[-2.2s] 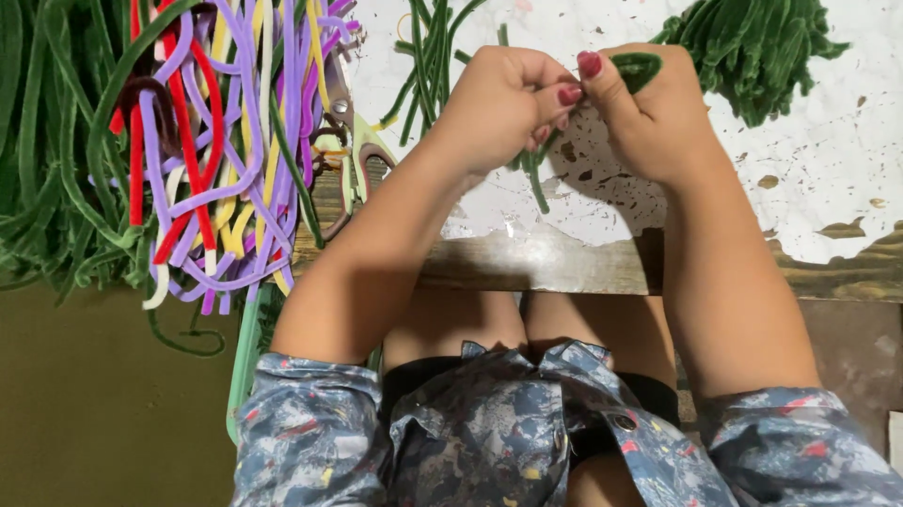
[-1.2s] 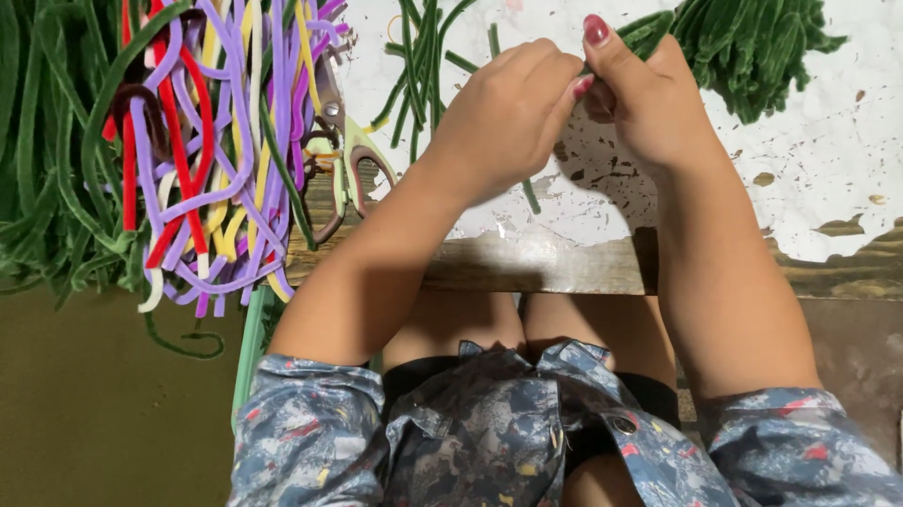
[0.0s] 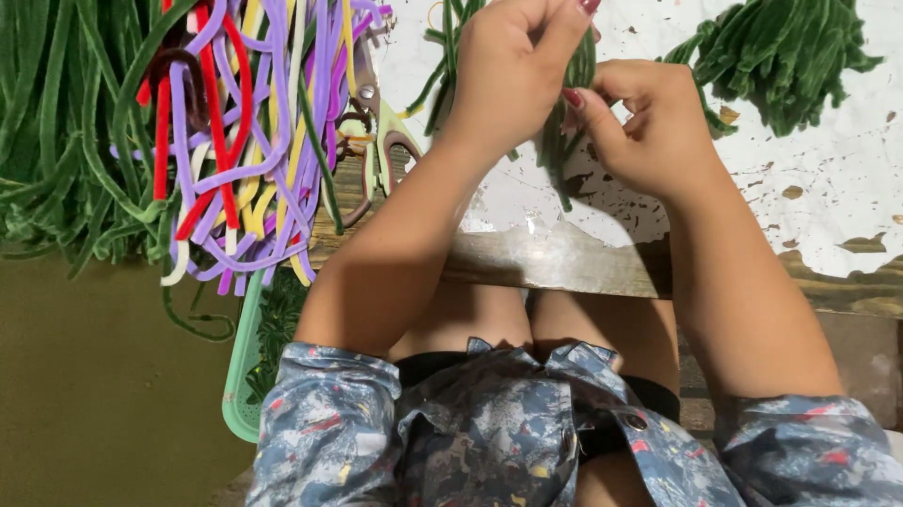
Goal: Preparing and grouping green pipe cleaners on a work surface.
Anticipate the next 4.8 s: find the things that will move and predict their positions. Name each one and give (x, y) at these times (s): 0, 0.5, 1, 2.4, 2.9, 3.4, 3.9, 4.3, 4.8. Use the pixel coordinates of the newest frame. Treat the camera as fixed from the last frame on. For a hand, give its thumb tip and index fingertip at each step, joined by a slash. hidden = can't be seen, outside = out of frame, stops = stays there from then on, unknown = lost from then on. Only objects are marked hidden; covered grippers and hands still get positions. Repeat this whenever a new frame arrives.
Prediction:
green pipe cleaner leaf: (578, 59) (564, 37) hidden hidden hidden hidden hidden hidden hidden
small bunch of green pipe cleaners: (553, 162) (553, 162) (553, 162) (597, 89) (682, 40) (617, 45) (618, 70) (603, 75) (674, 26)
left hand: (584, 3)/(531, 62) outside/(551, 39) (617, 141)/(570, 133) (580, 73)/(572, 94) (555, 128)/(532, 150) (575, 46)/(570, 69) (584, 19)/outside (585, 27)/(585, 7) (599, 71)/outside
right hand: (572, 90)/(581, 126) (577, 76)/(563, 97) outside/(774, 29) (596, 61)/(591, 62) (672, 11)/(673, 21) (596, 50)/(624, 27) (593, 77)/(579, 69) (580, 86)/(569, 69) (647, 29)/(646, 9)

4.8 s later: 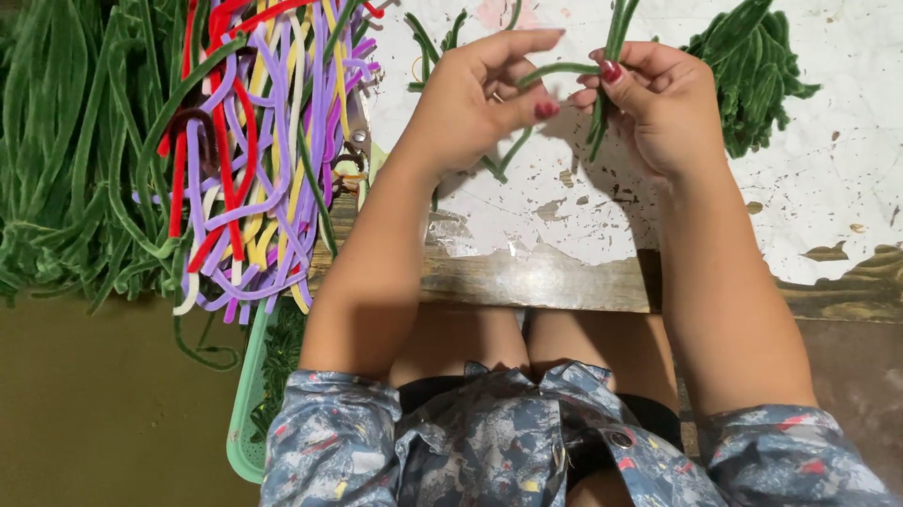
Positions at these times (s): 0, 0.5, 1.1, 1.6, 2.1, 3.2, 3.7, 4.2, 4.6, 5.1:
small bunch of green pipe cleaners: (607, 73) (639, 162) (609, 142) (588, 122) (551, 120) (565, 120) (579, 104) (568, 100) (581, 100) (573, 125)
left hand: (558, 110)/(561, 37) (587, 129)/(572, 122) (572, 122)/(564, 106) (541, 96)/(514, 67) (527, 76)/(491, 50) (556, 81)/(586, 86) (546, 86)/(539, 98) (567, 92)/(568, 55) (564, 91)/(570, 83) (563, 118)/(565, 47)
right hand: (601, 72)/(599, 56) (644, 191)/(647, 195) (609, 171)/(607, 169) (587, 145)/(571, 113) (558, 151)/(554, 134) (584, 118)/(592, 129) (573, 103)/(568, 113) (578, 88)/(576, 94) (586, 117)/(568, 108) (578, 112)/(580, 91)

